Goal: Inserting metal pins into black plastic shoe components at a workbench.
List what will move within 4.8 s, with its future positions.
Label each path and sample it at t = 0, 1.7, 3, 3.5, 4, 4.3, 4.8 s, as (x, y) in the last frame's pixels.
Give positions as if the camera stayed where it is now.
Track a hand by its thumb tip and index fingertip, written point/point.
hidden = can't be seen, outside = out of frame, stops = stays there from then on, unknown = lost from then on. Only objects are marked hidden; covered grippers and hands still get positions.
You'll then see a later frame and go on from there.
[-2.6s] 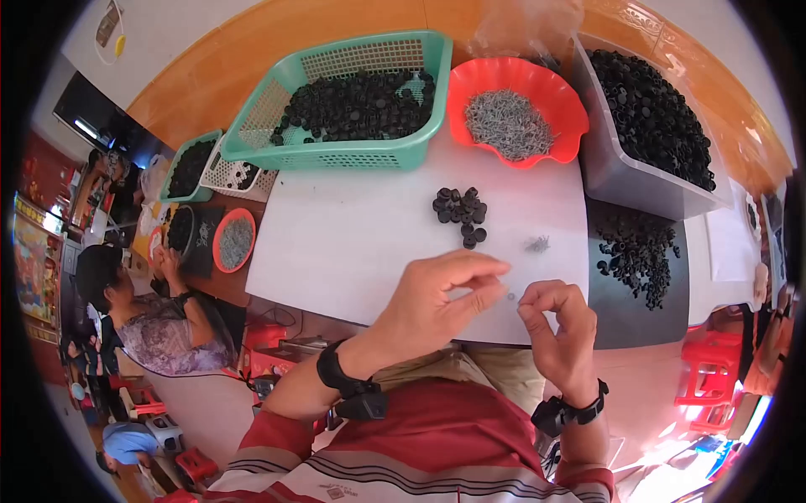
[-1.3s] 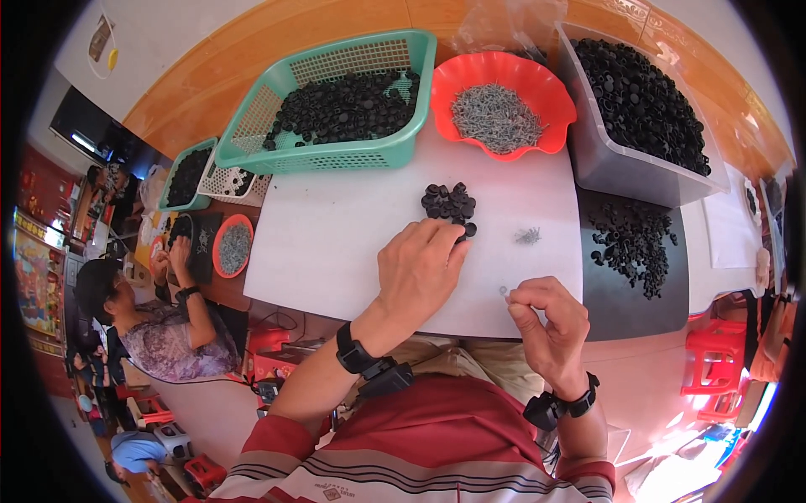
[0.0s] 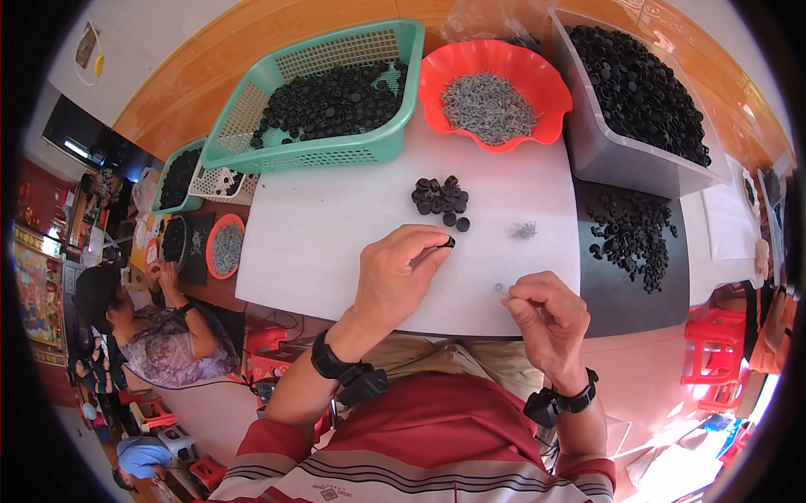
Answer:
small metal pin: (505, 299) (489, 292) (491, 294) (493, 292) (496, 295) (498, 297) (511, 299)
black plastic insert: (450, 243) (479, 290) (490, 299) (495, 300) (494, 303) (501, 303) (513, 301)
left hand: (443, 255)/(444, 238) (476, 298)/(478, 279) (487, 310)/(489, 285) (485, 305)/(496, 287) (480, 307)/(489, 292) (480, 303)/(484, 287) (450, 256)/(450, 238)
right hand: (509, 300)/(514, 296) (494, 303)/(497, 295) (500, 316)/(498, 292) (496, 310)/(501, 293) (491, 313)/(497, 290) (493, 310)/(503, 291) (505, 307)/(517, 287)

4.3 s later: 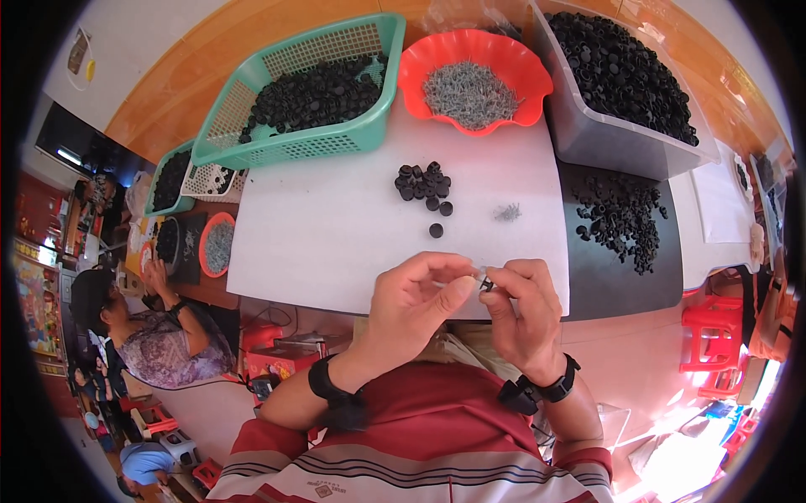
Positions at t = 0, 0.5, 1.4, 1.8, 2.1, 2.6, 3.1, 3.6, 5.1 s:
round black plastic cap: (436, 230) (438, 232) (448, 255) (461, 269) (461, 273) (460, 264) (462, 267) (464, 269) (472, 276)
left hand: (465, 285)/(468, 269) (435, 242)/(435, 223) (448, 269)/(445, 249) (461, 285)/(454, 259) (461, 290)/(452, 265) (450, 273)/(460, 250) (443, 269)/(458, 249) (448, 274)/(461, 255) (458, 282)/(470, 262)

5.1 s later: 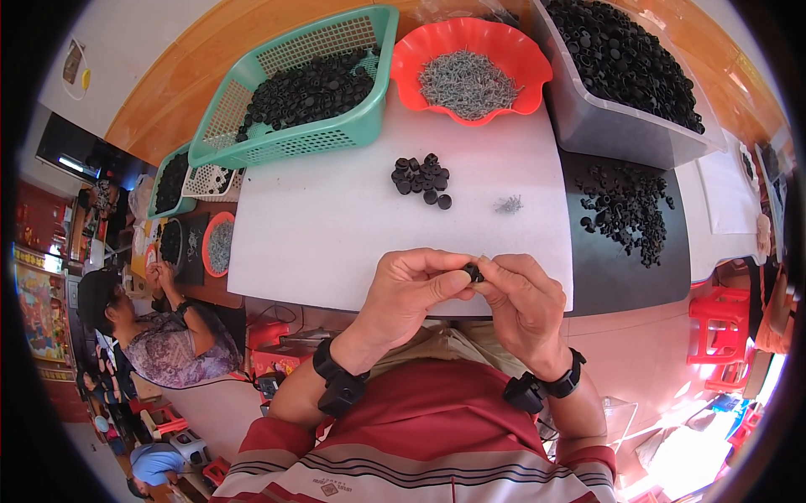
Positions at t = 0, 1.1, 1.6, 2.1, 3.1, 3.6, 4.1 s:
black plastic insert: (476, 274) (479, 281) (480, 282) (462, 283) hidden hidden hidden
round black plastic cap: (471, 272) (475, 280) (478, 281) (459, 284) hidden hidden hidden
left hand: (457, 278)/(469, 257) (463, 286)/(473, 269) (467, 291)/(478, 272) (454, 294)/(454, 275) (395, 192)/(393, 174) (417, 205)/(415, 191) (418, 202)/(417, 188)
right hand: (479, 284)/(479, 258) (481, 288)/(483, 268) (477, 292)/(485, 278) (469, 304)/(468, 271) (489, 284)/(493, 271) (492, 292)/(494, 278) (501, 291)/(502, 279)

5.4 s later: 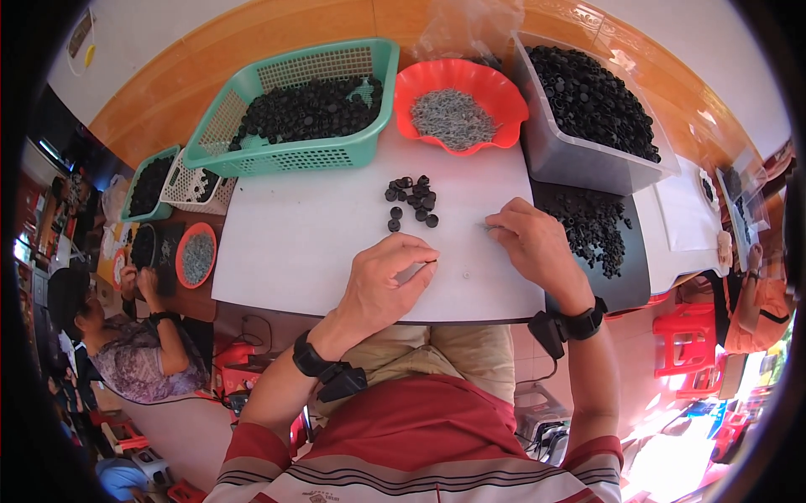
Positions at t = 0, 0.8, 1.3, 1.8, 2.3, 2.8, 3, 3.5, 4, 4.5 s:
black plastic insert: (429, 260) (429, 262) (431, 263) (431, 264) (432, 267) (431, 268) (431, 266) (437, 270) (444, 279) (446, 287)
left hand: (429, 269)/(434, 256) (430, 270)/(433, 257) (430, 272)/(434, 260) (429, 273)/(433, 261) (429, 274)/(434, 262) (430, 274)/(435, 263) (428, 273)/(433, 263) (436, 282)/(432, 252) (444, 290)/(437, 258) (448, 297)/(443, 273)
right hand: (500, 234)/(495, 226) (509, 237)/(503, 225) (512, 234)/(504, 224) (509, 233)/(501, 224) (504, 233)/(497, 223) (488, 238)/(487, 231) (490, 238)/(488, 234) (458, 270)/(456, 258) (459, 280)/(457, 270) (465, 291)/(454, 278)

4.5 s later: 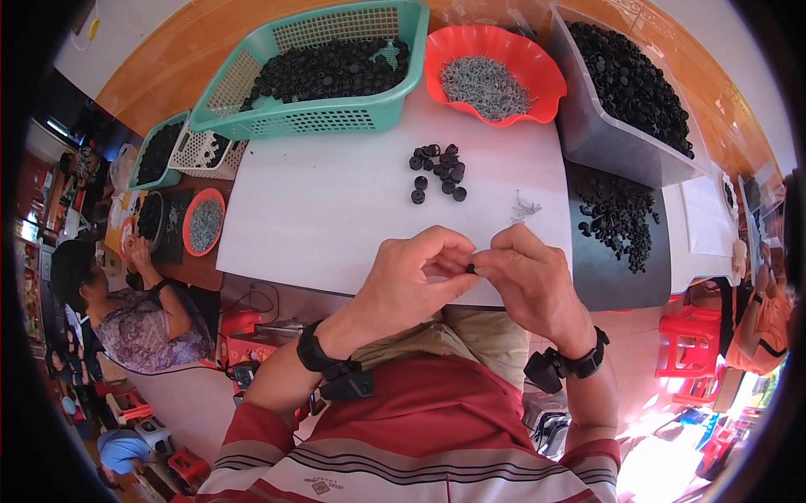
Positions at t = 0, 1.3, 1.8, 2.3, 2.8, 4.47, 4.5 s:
black plastic insert: (470, 268) (483, 257) (484, 255) (499, 251) (507, 255) (491, 253) (489, 253)
small metal pin: hidden (483, 251) (490, 251) (498, 250) (506, 255) (489, 253) (486, 253)
round black plastic cap: (421, 182) (421, 182) (421, 182) (421, 182) (425, 186) (474, 239) (474, 240)
left hand: (472, 279)/(468, 252) (468, 256)/(477, 240) (470, 257)/(476, 243) (424, 203)/(422, 178) (421, 198)/(420, 175) (453, 239)/(468, 227) (454, 239)/(469, 228)
right hand: (490, 274)/(480, 260) (480, 269)/(487, 252) (479, 264)/(490, 245) (493, 259)/(508, 238) (498, 263)/(514, 242) (486, 262)/(498, 240) (484, 263)/(496, 241)

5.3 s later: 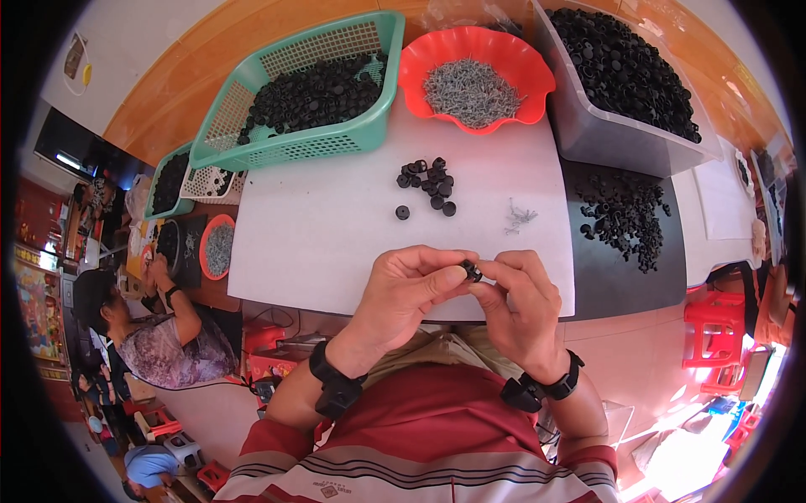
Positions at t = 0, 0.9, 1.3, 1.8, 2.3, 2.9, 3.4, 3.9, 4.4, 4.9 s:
black plastic insert: (475, 274) (482, 277) (479, 280) (481, 284) (484, 284) (480, 282) (480, 285) (483, 281) (474, 302) (473, 305)
round black plastic cap: (467, 268) (476, 270) (476, 275) (479, 282) (483, 283) (480, 281) (480, 284) (483, 282) (472, 305) (469, 307)
left hand: (451, 272)/(461, 257) (457, 275)/(472, 262) (461, 278)/(473, 268) (467, 285)/(480, 270) (469, 288)/(481, 270) (470, 287)/(475, 276) (468, 290)/(474, 279) (469, 285)/(476, 275) (461, 301)/(458, 276) (463, 308)/(459, 287)
right hand: (470, 284)/(478, 263) (478, 285)/(488, 261) (480, 287)/(487, 268) (482, 290)/(489, 272) (476, 291)/(492, 281) (477, 286)/(489, 286) (481, 289)/(485, 287) (480, 290)/(484, 290) (470, 310)/(467, 284) (472, 310)/(469, 292)

